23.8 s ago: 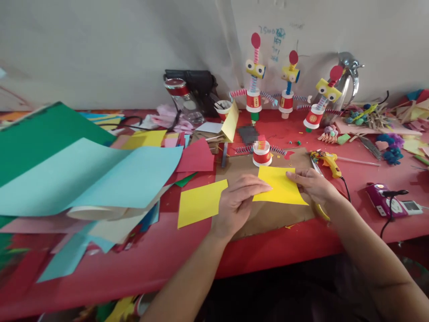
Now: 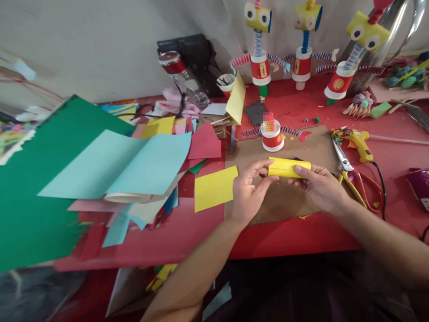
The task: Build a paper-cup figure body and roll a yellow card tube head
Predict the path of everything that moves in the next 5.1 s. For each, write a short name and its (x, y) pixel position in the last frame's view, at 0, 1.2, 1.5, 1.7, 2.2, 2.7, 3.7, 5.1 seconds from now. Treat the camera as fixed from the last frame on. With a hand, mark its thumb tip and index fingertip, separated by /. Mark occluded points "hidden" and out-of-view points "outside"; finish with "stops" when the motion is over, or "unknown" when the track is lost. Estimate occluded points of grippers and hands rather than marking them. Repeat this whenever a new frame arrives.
yellow card sheet rolled into a tube: (289, 169) (284, 170) (282, 171) (284, 171) (284, 172) (287, 168) (280, 167) (263, 167)
left hand: (278, 173)/(272, 161) (277, 176)/(273, 175) (273, 173)/(270, 180) (273, 173)/(271, 180) (270, 173)/(272, 178) (273, 173)/(274, 170) (277, 167)/(272, 167) (260, 172)/(261, 158)
right hand: (294, 167)/(291, 169) (293, 168)/(292, 169) (290, 170)/(286, 171) (291, 169)/(288, 171) (292, 168)/(288, 170) (294, 165)/(291, 169) (295, 168)/(290, 175) (315, 153)/(307, 164)

